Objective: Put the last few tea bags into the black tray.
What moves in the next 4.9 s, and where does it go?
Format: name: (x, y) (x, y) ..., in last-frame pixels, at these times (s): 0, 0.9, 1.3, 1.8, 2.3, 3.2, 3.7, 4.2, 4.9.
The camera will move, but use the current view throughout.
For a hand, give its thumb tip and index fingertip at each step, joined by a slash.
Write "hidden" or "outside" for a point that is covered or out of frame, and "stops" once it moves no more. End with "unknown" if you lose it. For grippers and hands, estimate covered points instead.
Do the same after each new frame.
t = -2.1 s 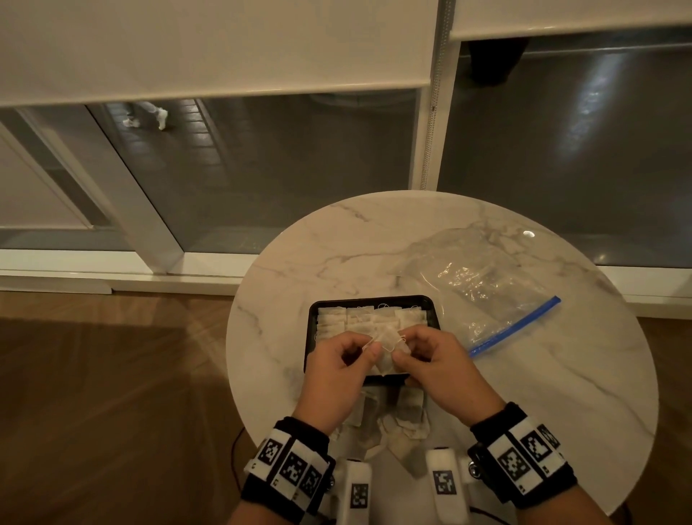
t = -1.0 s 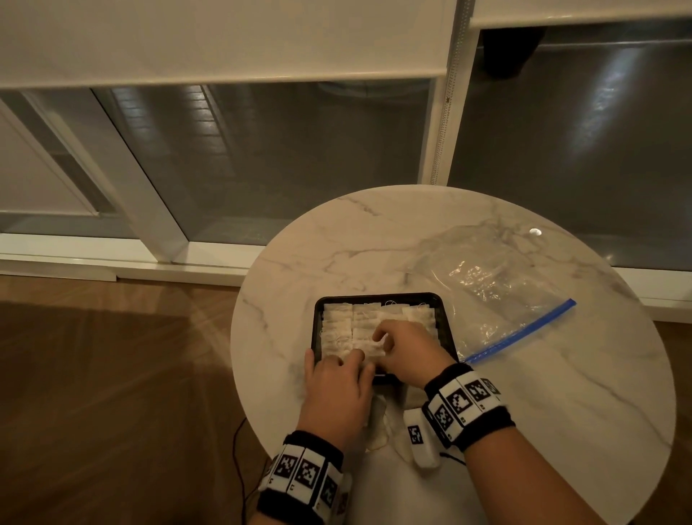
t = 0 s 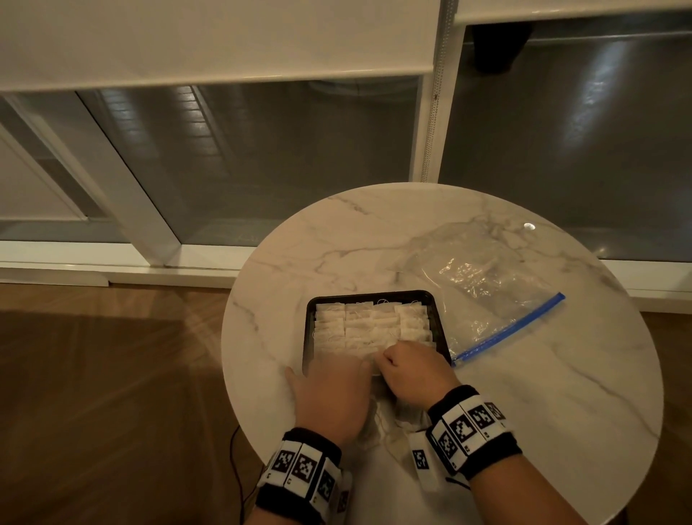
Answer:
white tea bag: (347, 410) (347, 410) (347, 410) (347, 410) (347, 410) (347, 410) (347, 410) (344, 402) (340, 395)
left hand: (364, 366)/(359, 371) (370, 362)/(363, 368) (371, 360)/(362, 368) (338, 348)/(335, 348) (370, 364)/(363, 368) (368, 368)/(344, 380) (317, 349)/(320, 363) (345, 405)/(326, 415) (331, 379)/(330, 385)
right hand: (375, 351)/(385, 379) (375, 350)/(382, 374) (374, 350)/(380, 375) (373, 350)/(383, 377) (372, 351)/(382, 377) (398, 348)/(401, 356) (369, 364)/(364, 366) (349, 405)/(361, 399) (346, 377)/(347, 372)

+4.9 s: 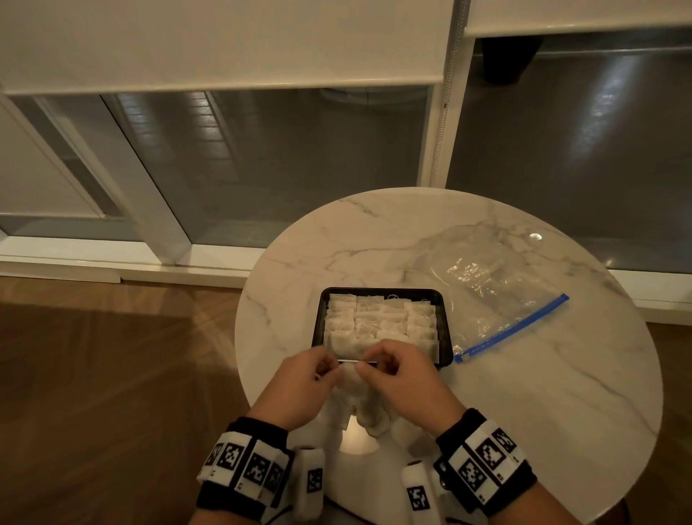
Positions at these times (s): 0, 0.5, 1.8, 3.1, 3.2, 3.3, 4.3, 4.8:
white tea bag: (351, 380) (377, 351) (391, 346) hidden hidden hidden (385, 348) (385, 348)
left hand: (342, 368)/(341, 374) (370, 347)/(370, 353) (378, 354)/(370, 364) (401, 363)/(391, 374) (397, 361)/(388, 372) (383, 352)/(376, 364) (333, 337)/(334, 328) (341, 397)/(324, 390)
right hand: (356, 365)/(357, 361) (376, 351)/(367, 335) (403, 334)/(402, 324) (416, 358)/(414, 365) (417, 356)/(414, 362) (418, 349)/(413, 358) (403, 338)/(399, 344) (416, 340)/(414, 347)

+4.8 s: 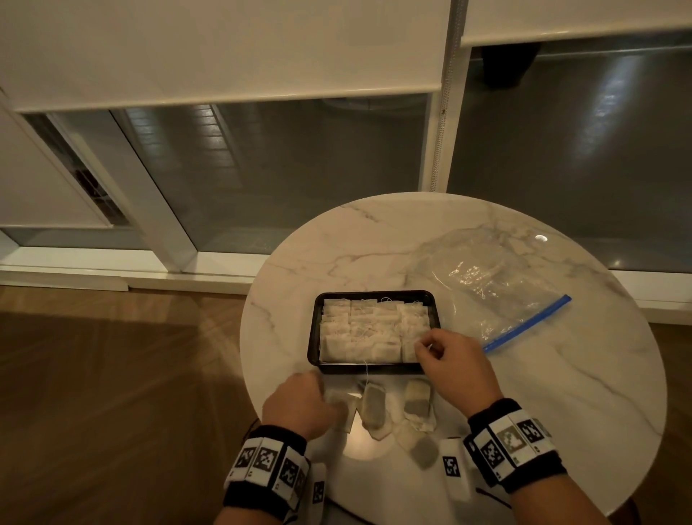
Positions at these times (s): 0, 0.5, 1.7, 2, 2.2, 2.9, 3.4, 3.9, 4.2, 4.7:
white tea bag: (345, 411) (344, 412) (378, 329) (378, 327) (378, 328) (415, 341) (411, 345) hidden hidden hidden
left hand: (343, 400)/(327, 394) (341, 400)/(334, 399) (365, 320)/(363, 323) (360, 323)/(361, 328) (372, 321)/(372, 317) (416, 358)/(395, 366) (414, 363)/(391, 369) (399, 360)/(369, 371) (397, 361)/(370, 367) (391, 363)/(377, 360)
right hand: (417, 343)/(415, 350) (416, 348)/(412, 353) (381, 342)/(378, 330) (392, 334)/(389, 326) (390, 335)/(383, 326) (423, 329)/(417, 329) (421, 344)/(411, 337) (393, 339)/(411, 378) (391, 340)/(407, 373) (386, 338)/(385, 361)

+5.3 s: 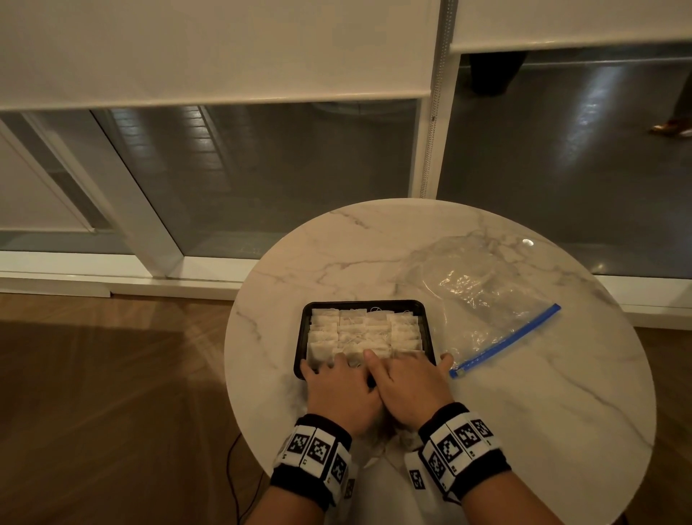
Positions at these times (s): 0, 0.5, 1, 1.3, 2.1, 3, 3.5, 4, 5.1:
white tea bag: (410, 415) (410, 415) (410, 415) (412, 414) (423, 376) (393, 355) (340, 346) (324, 360) hidden
left hand: (380, 379)/(365, 363) (373, 358)/(358, 353) (373, 392)/(371, 397) (403, 430)/(399, 422) (409, 396)/(407, 402) (383, 342)/(384, 347) (319, 325)/(331, 332) (315, 339)/(324, 344) (359, 368)/(332, 392)
right hand: (372, 351)/(376, 378) (387, 350)/(388, 365) (433, 366)/(437, 385) (412, 408)/(411, 402) (430, 374)/(432, 369) (405, 348)/(401, 331) (390, 360)/(387, 352) (374, 364)/(366, 356) (377, 368)/(375, 369)

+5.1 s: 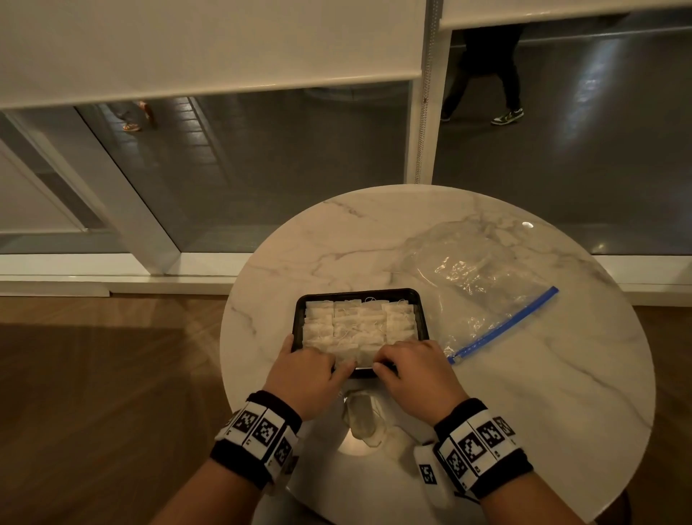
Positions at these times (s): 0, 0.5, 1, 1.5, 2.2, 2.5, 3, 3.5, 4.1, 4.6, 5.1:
white tea bag: (427, 416) (427, 416) (427, 416) (436, 413) (433, 397) (417, 380) (402, 336) (394, 350) (345, 351) (328, 347) (336, 351)
left hand: (354, 359)/(328, 383) (349, 360)/(331, 382) (410, 383)/(401, 387) (426, 416)/(424, 409) (432, 390)/(431, 362) (416, 368)/(422, 359) (381, 336)/(380, 326) (325, 351)/(328, 341) (341, 365)/(342, 377) (341, 361)/(340, 370) (344, 365)/(341, 371)
right hand: (371, 358)/(370, 359) (381, 352)/(377, 353) (439, 354)/(437, 355) (430, 409)/(442, 393) (427, 400)/(430, 382) (413, 377)/(411, 353) (429, 320)/(428, 322) (408, 328)/(405, 332) (354, 330)/(353, 334) (335, 338)/(332, 339) (362, 348)/(367, 364)

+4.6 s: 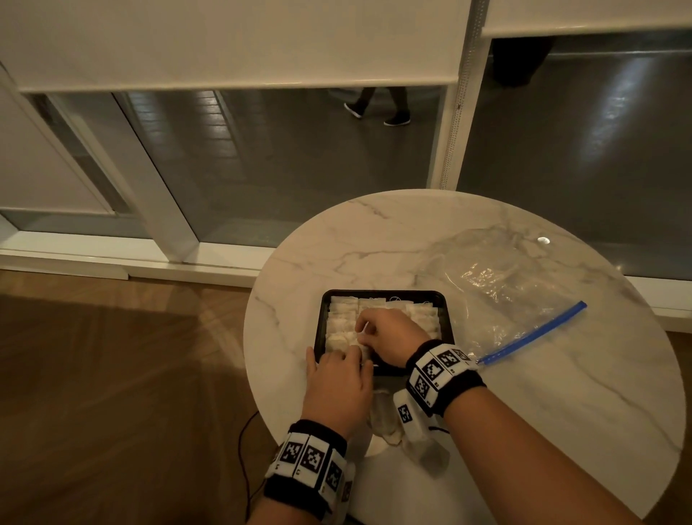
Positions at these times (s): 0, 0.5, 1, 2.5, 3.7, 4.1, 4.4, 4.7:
white tea bag: (426, 452) (426, 452) (426, 452) (426, 452) (422, 394) (425, 362) (423, 338) (419, 335)
left hand: (367, 358)/(364, 367) (369, 362)/(364, 368) (377, 360)/(373, 363) (369, 352)/(365, 352) (412, 373)/(417, 389) (419, 361)/(427, 364) (385, 349)/(384, 345) (374, 358)/(378, 353)
right hand: (360, 335)/(357, 335) (387, 347)/(391, 363) (383, 346)/(390, 370) (391, 338)/(393, 357) (419, 394)/(422, 389) (425, 354)/(420, 353) (425, 329)/(422, 327) (423, 326)/(420, 328)

